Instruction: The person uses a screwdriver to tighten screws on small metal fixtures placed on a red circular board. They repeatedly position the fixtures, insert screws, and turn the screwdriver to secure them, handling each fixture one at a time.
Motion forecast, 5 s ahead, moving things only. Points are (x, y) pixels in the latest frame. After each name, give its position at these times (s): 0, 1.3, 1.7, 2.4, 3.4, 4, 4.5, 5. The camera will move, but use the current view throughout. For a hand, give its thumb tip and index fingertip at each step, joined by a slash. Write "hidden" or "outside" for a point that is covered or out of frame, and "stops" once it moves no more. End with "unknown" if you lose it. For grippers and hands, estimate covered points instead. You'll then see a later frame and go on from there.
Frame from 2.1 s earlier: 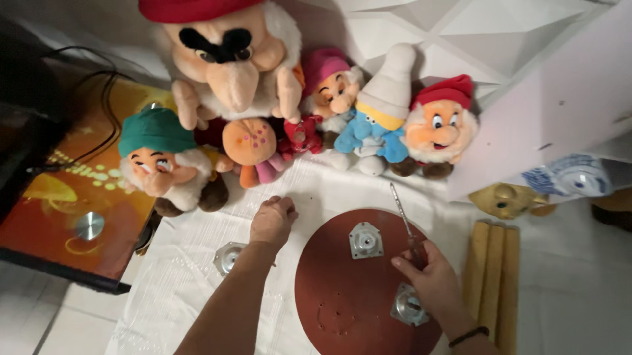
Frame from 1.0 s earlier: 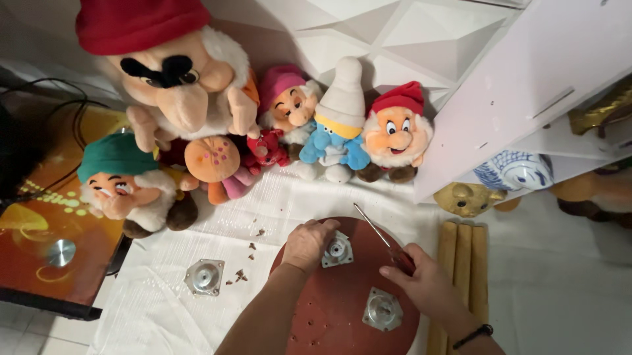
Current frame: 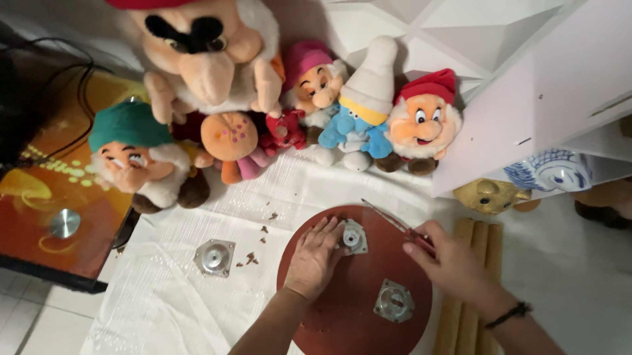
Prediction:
red-handled screwdriver: (407, 231) (398, 235) (363, 223) (356, 221) stops
left hand: (343, 249)/(341, 225) (346, 231)/(349, 224) (323, 216)/(323, 209) (333, 240)/(336, 234) stops
right hand: (406, 246)/(415, 236) (397, 252)/(408, 236) (361, 253)/(378, 238) (352, 248)/(369, 238) stops

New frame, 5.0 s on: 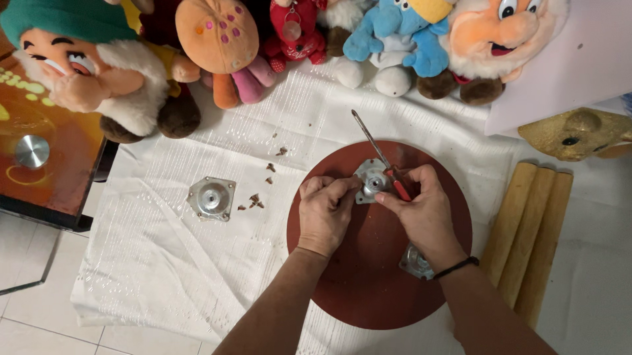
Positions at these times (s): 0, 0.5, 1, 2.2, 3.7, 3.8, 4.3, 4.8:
red-handled screwdriver: (386, 164) (388, 171) (389, 163) (392, 154) (405, 152) stops
silver metal mounting plate: (373, 181) (373, 191) (377, 180) (380, 169) stops
left hand: (354, 190)/(358, 183) (354, 205)/(359, 195) (361, 197)/(370, 189) (371, 186)/(379, 181) (353, 188)/(357, 179) stops
right hand: (376, 194)/(400, 184) (379, 205)/(404, 194) (381, 196)/(409, 184) (384, 183)/(412, 174) (395, 183)/(415, 171) (394, 182)/(416, 171) (394, 181)/(413, 171) (396, 179)/(418, 169)

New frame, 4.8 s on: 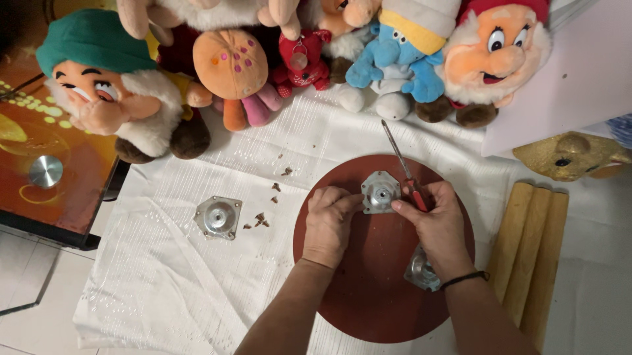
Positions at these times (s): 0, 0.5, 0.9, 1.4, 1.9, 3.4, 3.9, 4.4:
red-handled screwdriver: (407, 173) (414, 168) (414, 168) (414, 168) (448, 172) (420, 160) (417, 164) (409, 163)
left hand: (358, 206)/(361, 197) (358, 176)/(360, 169) (370, 175)/(384, 160) (369, 178)/(380, 170) (377, 178)/(379, 168) stops
right hand: (396, 201)/(416, 191) (400, 197)/(419, 191) (401, 197)/(420, 191) (399, 198)/(418, 191) (444, 190)/(459, 182) (474, 176)/(435, 161) (465, 176)/(429, 164) (451, 175)/(418, 168)

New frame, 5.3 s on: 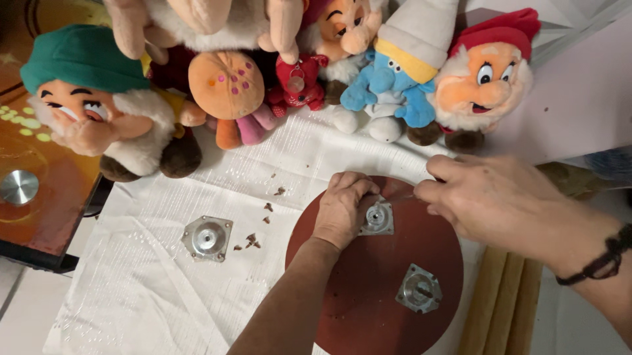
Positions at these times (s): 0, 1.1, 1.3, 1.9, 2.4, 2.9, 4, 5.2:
red-handled screwdriver: (414, 195) (420, 181) (423, 179) (421, 182) (449, 193) (448, 202) (445, 237) (456, 253)
small screw: hidden hidden hidden hidden (369, 221) hidden hidden (391, 234)
left hand: (374, 200)/(375, 193) (349, 212)/(345, 210) (353, 213)/(350, 211) (353, 215)/(350, 213) (362, 223)/(363, 219) (387, 231)/(392, 225) (381, 234)/(389, 233) (387, 235)/(388, 228)
right hand: (432, 211)/(423, 199) (400, 225)/(412, 222) (401, 223)/(415, 220) (399, 224)/(414, 223) (429, 232)/(432, 220) (463, 224)/(458, 240) (456, 255)/(461, 262) (469, 277)/(466, 246)

